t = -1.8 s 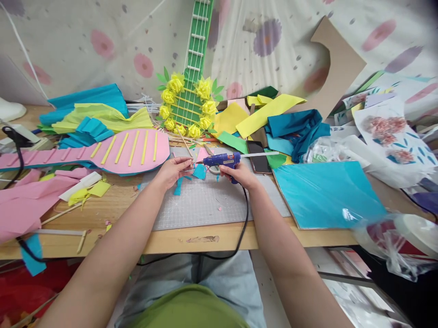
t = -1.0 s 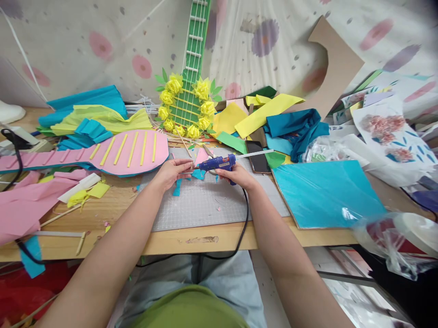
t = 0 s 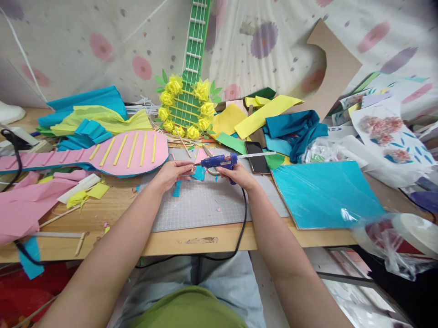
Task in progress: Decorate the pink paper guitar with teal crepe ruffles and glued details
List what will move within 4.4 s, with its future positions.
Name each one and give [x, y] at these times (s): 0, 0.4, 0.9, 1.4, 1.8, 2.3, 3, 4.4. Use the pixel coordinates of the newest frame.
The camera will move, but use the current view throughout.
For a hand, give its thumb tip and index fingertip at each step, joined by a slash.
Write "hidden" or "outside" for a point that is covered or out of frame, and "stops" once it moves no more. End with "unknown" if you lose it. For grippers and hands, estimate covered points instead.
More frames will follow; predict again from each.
blue hot glue gun: [222, 161] [221, 163] [230, 157] [238, 154] stops
left hand: [193, 167]/[194, 165] [193, 166]/[194, 163] [191, 165]/[192, 161] [193, 163]/[193, 159] [196, 164]/[199, 160] [196, 161]/[200, 161] [199, 168]/[194, 168] [200, 173]/[201, 170]
right hand: [216, 168]/[221, 173] [215, 171]/[221, 175] [223, 161]/[223, 168] [232, 161]/[245, 156] [198, 172]/[205, 158] [198, 167]/[208, 157] [206, 165]/[215, 156] [204, 177]/[200, 167]

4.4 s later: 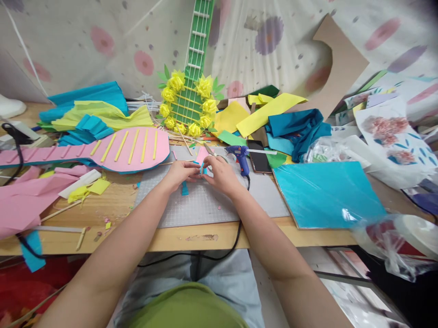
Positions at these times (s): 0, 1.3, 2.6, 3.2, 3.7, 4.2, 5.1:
left hand: [201, 170]/[201, 168] [204, 173]/[204, 159] [197, 170]/[202, 155] [202, 169]/[197, 156] [202, 172]/[201, 150] [206, 168]/[198, 154] [206, 165]/[195, 155]
right hand: [205, 175]/[201, 165] [206, 170]/[207, 163] [206, 170]/[204, 164] [204, 172]/[200, 165] [205, 167]/[210, 154] [207, 164]/[213, 155] [207, 162]/[212, 156]

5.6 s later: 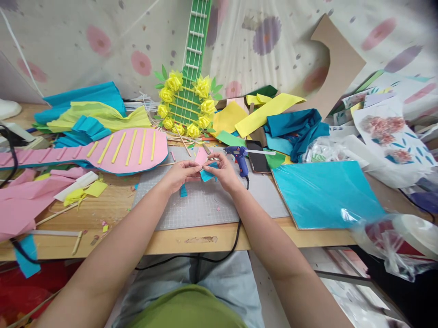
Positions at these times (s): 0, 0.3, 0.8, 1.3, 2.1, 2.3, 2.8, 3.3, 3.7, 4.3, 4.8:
white-handled scissors: hidden hidden hidden hidden hidden hidden hidden hidden [213, 160] [207, 159] [206, 172]
thin wooden stick: [180, 164] [180, 164] [179, 164] [180, 164] [180, 165] [179, 165] [179, 164] [179, 165] [173, 165] [168, 158] [173, 160]
small teal crepe paper piece: [207, 172] [209, 173] [206, 165] [203, 161] [203, 161] [202, 160] [206, 163] [205, 164] [194, 164] [184, 158] [189, 160]
left hand: [203, 167]/[200, 167] [204, 174]/[204, 170] [205, 170]/[198, 166] [202, 167]/[187, 162] [204, 167]/[186, 161] [202, 167]/[185, 162] [206, 172]/[190, 165] [203, 170]/[191, 164] [191, 168]/[181, 160] [181, 162]/[171, 155] [184, 165]/[176, 157]
right hand: [203, 168]/[209, 158] [204, 172]/[208, 158] [205, 163]/[211, 155] [203, 168]/[209, 158] [202, 168]/[209, 158] [203, 167]/[209, 158] [201, 168]/[208, 159] [206, 164]/[212, 157] [210, 164]/[215, 160] [207, 175]/[215, 166] [203, 182]/[211, 179]

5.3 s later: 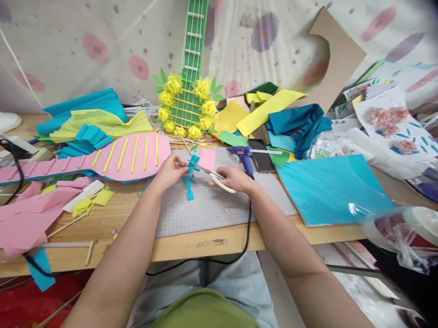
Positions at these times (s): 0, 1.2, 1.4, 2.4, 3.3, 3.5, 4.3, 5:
white-handled scissors: [214, 175] [211, 172] [212, 172] [216, 162] hidden hidden [229, 163] [229, 163]
thin wooden stick: [178, 164] [178, 164] [178, 164] [180, 167] [187, 168] stops
small teal crepe paper piece: [194, 163] [194, 166] [194, 166] [197, 167] [207, 171] stops
left hand: [190, 169]/[181, 161] [191, 167]/[181, 161] [191, 167]/[181, 160] [196, 168]/[184, 162] [207, 171]/[191, 166] stops
right hand: [210, 183]/[219, 182] [208, 183]/[220, 179] [209, 182]/[221, 179] [219, 166]/[224, 162] [206, 168]/[207, 157] [210, 167]/[203, 158] [208, 165]/[210, 155] [206, 168]/[211, 161]

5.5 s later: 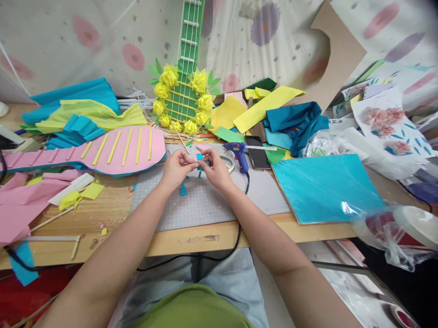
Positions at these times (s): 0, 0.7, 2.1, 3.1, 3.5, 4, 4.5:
blue hot glue gun: [238, 150] [238, 150] [238, 150] [238, 150] [238, 151] [244, 141] [222, 159]
left hand: [200, 165]/[187, 159] [201, 162]/[199, 158] [201, 164]/[191, 159] [198, 162]/[185, 158] [192, 160]/[177, 156] [193, 160]/[178, 157] [191, 160]/[187, 155]
right hand: [199, 162]/[202, 157] [200, 163]/[201, 156] [202, 162]/[202, 156] [205, 158]/[210, 151] [240, 157]/[250, 160] [236, 146]/[238, 148] [217, 165]/[223, 173]

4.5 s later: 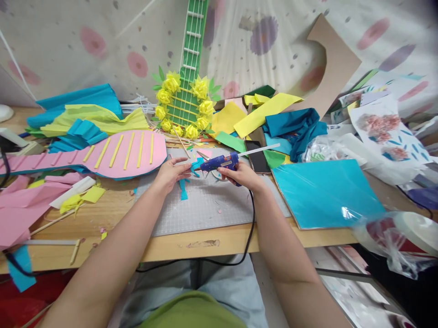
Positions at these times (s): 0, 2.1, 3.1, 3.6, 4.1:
blue hot glue gun: [222, 163] [241, 151] [238, 155] stops
left hand: [192, 164]/[188, 159] [193, 164]/[189, 160] [193, 164]/[178, 165] [200, 167]/[185, 167] [201, 165]/[186, 167]
right hand: [218, 169]/[224, 178] [234, 152]/[234, 162] [232, 166]/[245, 164] [197, 163]/[199, 170] [201, 163]/[202, 169]

